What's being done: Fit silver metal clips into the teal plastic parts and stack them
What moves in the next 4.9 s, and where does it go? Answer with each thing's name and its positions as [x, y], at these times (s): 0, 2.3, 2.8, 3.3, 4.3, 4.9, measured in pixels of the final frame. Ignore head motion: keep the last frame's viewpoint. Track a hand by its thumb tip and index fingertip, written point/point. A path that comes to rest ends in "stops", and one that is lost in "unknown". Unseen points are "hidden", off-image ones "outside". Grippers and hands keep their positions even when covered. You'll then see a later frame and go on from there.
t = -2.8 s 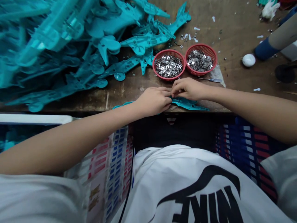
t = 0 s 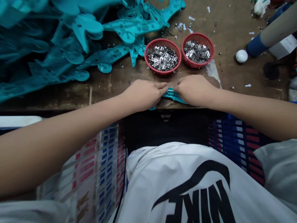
small blue-handled screwdriver: hidden [180, 76] [176, 78] [176, 74] [170, 82] [178, 69]
left hand: [160, 96]/[167, 91] [161, 95]/[162, 96] [162, 96]/[166, 96] [162, 95]/[166, 96] [164, 93]/[166, 96] [163, 94]/[164, 94]
right hand: [177, 91]/[177, 94] [184, 80]/[179, 81] [177, 80]/[168, 82] [176, 77]/[167, 78] [172, 80]/[164, 82] [177, 70]/[170, 71]

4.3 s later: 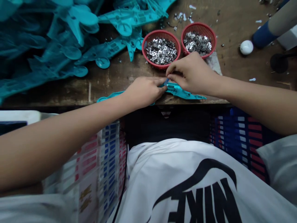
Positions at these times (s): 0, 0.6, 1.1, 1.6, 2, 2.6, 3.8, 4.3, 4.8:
teal plastic part: [169, 88] [167, 88] [167, 88] [143, 68] [184, 32] outside stops
small blue-handled screwdriver: [169, 77] [177, 63] [181, 69] [184, 74] stops
white oval case: [246, 47] [246, 47] [246, 47] [246, 47] [246, 47] [245, 46] [260, 49] stops
left hand: [163, 89]/[166, 92] [162, 90]/[164, 90] [162, 90]/[165, 87] [179, 104]/[183, 100] [163, 99]/[159, 103] [162, 108]/[162, 111] [158, 103]/[162, 107] [157, 104]/[160, 108] [164, 113]/[165, 114]
right hand: [170, 74]/[163, 77] [175, 63]/[168, 65] [172, 88]/[170, 81] [195, 67]/[186, 43] unknown

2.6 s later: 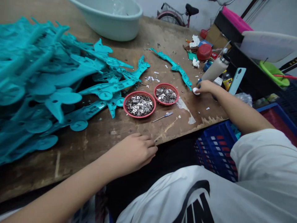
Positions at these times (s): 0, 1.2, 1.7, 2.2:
white oval case: [196, 90] [205, 90] stops
left hand: [152, 152]/[152, 155] [147, 149]/[151, 150] [145, 150]/[149, 152] [155, 156]/[156, 157]
right hand: [194, 93]/[195, 90] [200, 98]/[203, 91] [201, 99]/[203, 91] [199, 95]/[208, 93]

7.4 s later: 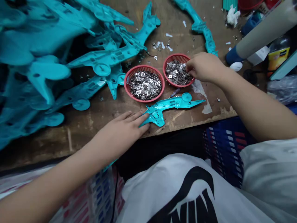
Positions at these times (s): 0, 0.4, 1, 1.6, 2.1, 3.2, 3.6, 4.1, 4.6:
teal plastic part: [155, 114] [151, 112] [151, 112] [151, 112] [151, 112] [151, 112] [150, 114] [148, 120] [149, 122]
left hand: [135, 129]/[148, 127] [138, 120]/[145, 122] [140, 106]/[147, 94] [140, 110]/[148, 96] [143, 114]/[152, 96] [143, 114]/[147, 93] [138, 108]/[145, 94] [142, 100]/[144, 95] [143, 103]/[150, 96]
right hand: [186, 73]/[184, 74] [182, 67]/[179, 63] [181, 77]/[175, 74] [179, 70]/[175, 67] [170, 103]/[169, 100] [172, 102]/[172, 101] [175, 100]/[172, 102] [170, 107]/[169, 108] [168, 97]/[169, 96]

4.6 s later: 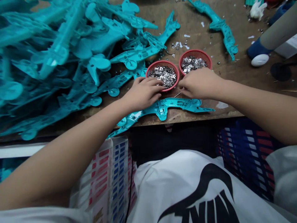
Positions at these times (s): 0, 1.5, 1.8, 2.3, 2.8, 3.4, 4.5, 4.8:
teal plastic part: [161, 107] [161, 107] [174, 104] [174, 103] [172, 103] [173, 103] stops
left hand: [159, 94]/[165, 90] [170, 100]/[173, 97] [168, 112]/[172, 109] [168, 112]/[172, 108] [166, 112]/[168, 108] [168, 110]/[173, 99] [168, 109]/[174, 96] [168, 109]/[174, 95]
right hand: [181, 90]/[182, 90] [173, 97]/[171, 100] [174, 99]/[174, 104] [176, 99]/[175, 102] [188, 88]/[185, 90] [185, 100]/[184, 97] unknown

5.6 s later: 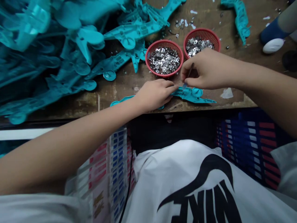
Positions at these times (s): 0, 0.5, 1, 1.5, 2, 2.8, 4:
small blue-handled screwdriver: [188, 74] [183, 83] [184, 82] [185, 81] [183, 76] [183, 76] [181, 75]
left hand: [169, 95]/[178, 87] [169, 95]/[177, 89] [168, 95]/[177, 89] [168, 95]/[179, 88] [167, 95]/[173, 90] [167, 95]/[170, 95] [168, 94]/[171, 94]
right hand: [185, 79]/[177, 82] [183, 84]/[177, 89] [183, 81]/[181, 90] [181, 80]/[179, 87] [182, 79]/[177, 85] [182, 78]/[176, 84] [177, 76]/[170, 80]

